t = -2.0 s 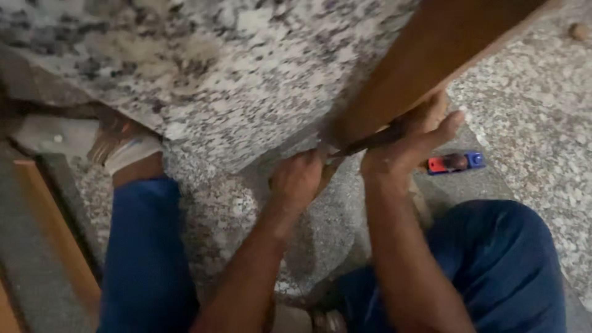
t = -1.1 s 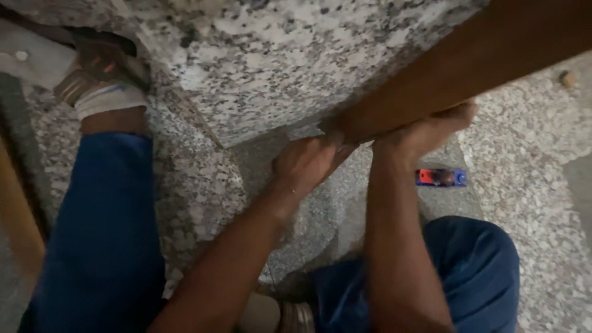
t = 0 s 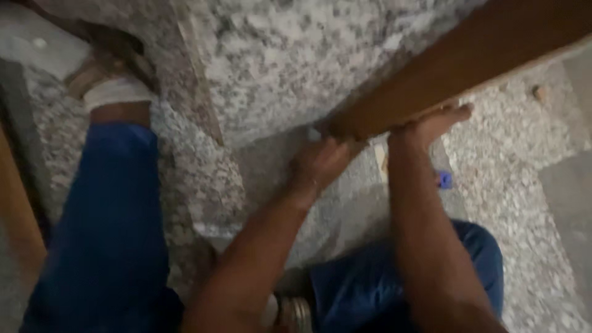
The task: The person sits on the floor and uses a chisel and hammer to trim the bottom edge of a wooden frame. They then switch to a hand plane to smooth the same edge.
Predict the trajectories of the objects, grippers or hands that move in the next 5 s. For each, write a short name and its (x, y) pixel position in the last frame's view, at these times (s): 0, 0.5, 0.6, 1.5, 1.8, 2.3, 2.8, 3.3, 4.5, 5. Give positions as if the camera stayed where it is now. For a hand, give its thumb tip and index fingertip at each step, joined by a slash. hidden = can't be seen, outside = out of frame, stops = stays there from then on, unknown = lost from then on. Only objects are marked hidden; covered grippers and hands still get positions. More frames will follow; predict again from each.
wood-handled chisel with blue collar: (350, 145) (319, 153) (326, 153) (327, 150) (312, 154) (320, 150) (304, 151) (272, 177) (295, 155) (296, 151)
left hand: (361, 149)/(343, 145) (331, 157)/(316, 146) (326, 146)/(312, 152) (323, 146)/(314, 143) (320, 159)/(301, 151) (320, 145)/(312, 149) (306, 160)/(301, 147) (274, 189)/(262, 177) (301, 164)/(285, 158) (295, 161)/(284, 151)
right hand: (471, 108)/(447, 78) (438, 112)/(418, 85) (443, 110)/(424, 81) (447, 108)/(426, 80) (427, 104)/(411, 86) (439, 113)/(417, 86) (360, 155)/(359, 149) (343, 140)/(347, 139) (325, 145)/(305, 150) (327, 143)/(304, 142)

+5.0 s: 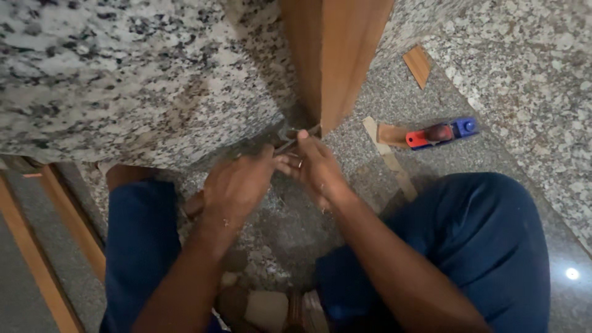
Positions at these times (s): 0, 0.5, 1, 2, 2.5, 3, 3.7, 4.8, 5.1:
wood-handled chisel with blue collar: (276, 152) (270, 148) (280, 140) (270, 142) (284, 136) (275, 139) (279, 145) (250, 166) (253, 159)
left hand: (272, 164)/(265, 156) (269, 160)/(257, 154) (275, 151)/(267, 150) (264, 165)/(258, 161) (281, 152)/(280, 153) (268, 161)/(265, 161) (273, 159)/(266, 159) (216, 178)/(205, 177) (100, 180)/(147, 176)
right hand: (304, 133)/(286, 138) (312, 128)/(291, 125) (311, 127)/(294, 125) (302, 130)/(286, 134) (310, 127)/(293, 124) (304, 128)/(287, 130) (308, 131)/(288, 134) (295, 125)/(284, 137) (299, 117)/(281, 130)

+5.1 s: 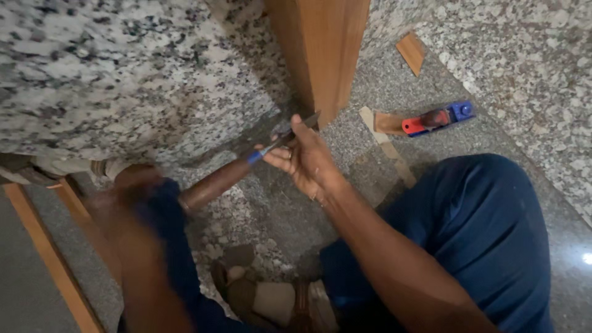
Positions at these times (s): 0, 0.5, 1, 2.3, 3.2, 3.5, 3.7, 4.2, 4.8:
wood-handled chisel with blue collar: (253, 157) (243, 152) (251, 149) (251, 155) (254, 152) (253, 153) (255, 159) (251, 162) (264, 145)
left hand: (108, 183)/(152, 178) (42, 231)/(121, 197) (47, 198)/(111, 176) (156, 144)/(213, 154) (132, 153)/(177, 163) (181, 150)/(217, 152) (184, 157)/(219, 160) (234, 180)/(227, 166) (254, 173)/(255, 147)

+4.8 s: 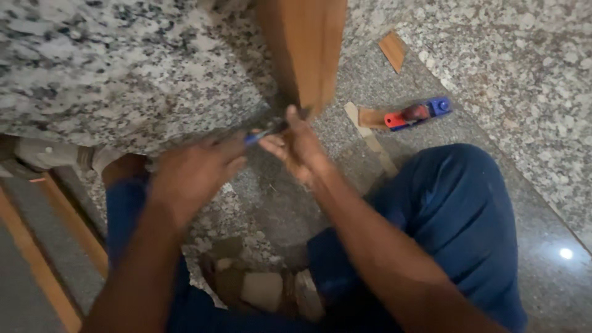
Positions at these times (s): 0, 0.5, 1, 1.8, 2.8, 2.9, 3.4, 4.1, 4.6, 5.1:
left hand: (242, 165)/(243, 140) (238, 163)/(237, 134) (231, 161)/(228, 134) (232, 167)/(230, 141) (237, 163)/(233, 133) (230, 166)/(222, 145) (227, 166)/(221, 142) (227, 158)/(214, 146) (237, 158)/(226, 145) (242, 168)/(239, 147)
right hand: (293, 105)/(272, 117) (289, 107)/(269, 122) (274, 114)/(260, 127) (279, 118)/(267, 125) (273, 118)/(259, 128) (272, 113)/(256, 127) (276, 110)/(258, 123) (279, 111)/(261, 123) (276, 115)/(256, 127) (286, 123)/(267, 131)

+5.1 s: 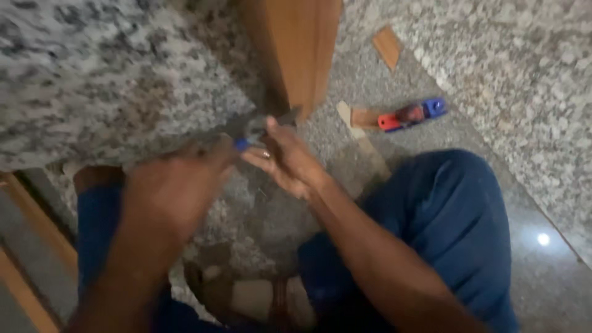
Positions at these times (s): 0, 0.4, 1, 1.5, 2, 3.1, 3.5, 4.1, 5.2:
wood-handled chisel with blue collar: (241, 145) (238, 145) (237, 135) (250, 130) (235, 134) (234, 141) (233, 141) (229, 137) (234, 148)
left hand: (228, 176)/(224, 152) (223, 174)/(216, 149) (185, 179)/(215, 136) (225, 153)/(254, 108) (181, 179)/(227, 124) (207, 173)/(227, 134) (205, 180)/(216, 139) (217, 165)/(224, 123) (209, 178)/(231, 140)
right hand: (275, 124)/(254, 132) (271, 118)/(251, 128) (277, 109)/(256, 123) (273, 107)/(256, 117) (272, 108)/(255, 121) (264, 115)/(248, 127) (268, 110)/(252, 125) (269, 106)/(253, 118) (271, 116)/(259, 125)

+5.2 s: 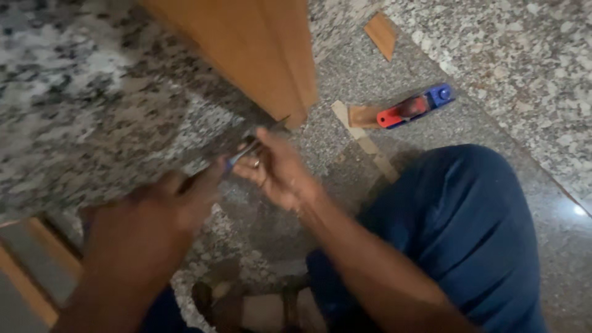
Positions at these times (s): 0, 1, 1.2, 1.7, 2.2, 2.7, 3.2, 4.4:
left hand: (202, 201)/(221, 158) (210, 202)/(214, 157) (218, 195)/(221, 151) (219, 197)/(221, 162) (206, 217)/(209, 183) (192, 218)/(211, 171) (192, 198)/(226, 152) (205, 194)/(226, 158)
right hand: (263, 125)/(252, 135) (258, 123)/(246, 134) (260, 124)/(249, 135) (262, 131)/(251, 137) (261, 138)/(251, 147) (266, 133)/(252, 145) stops

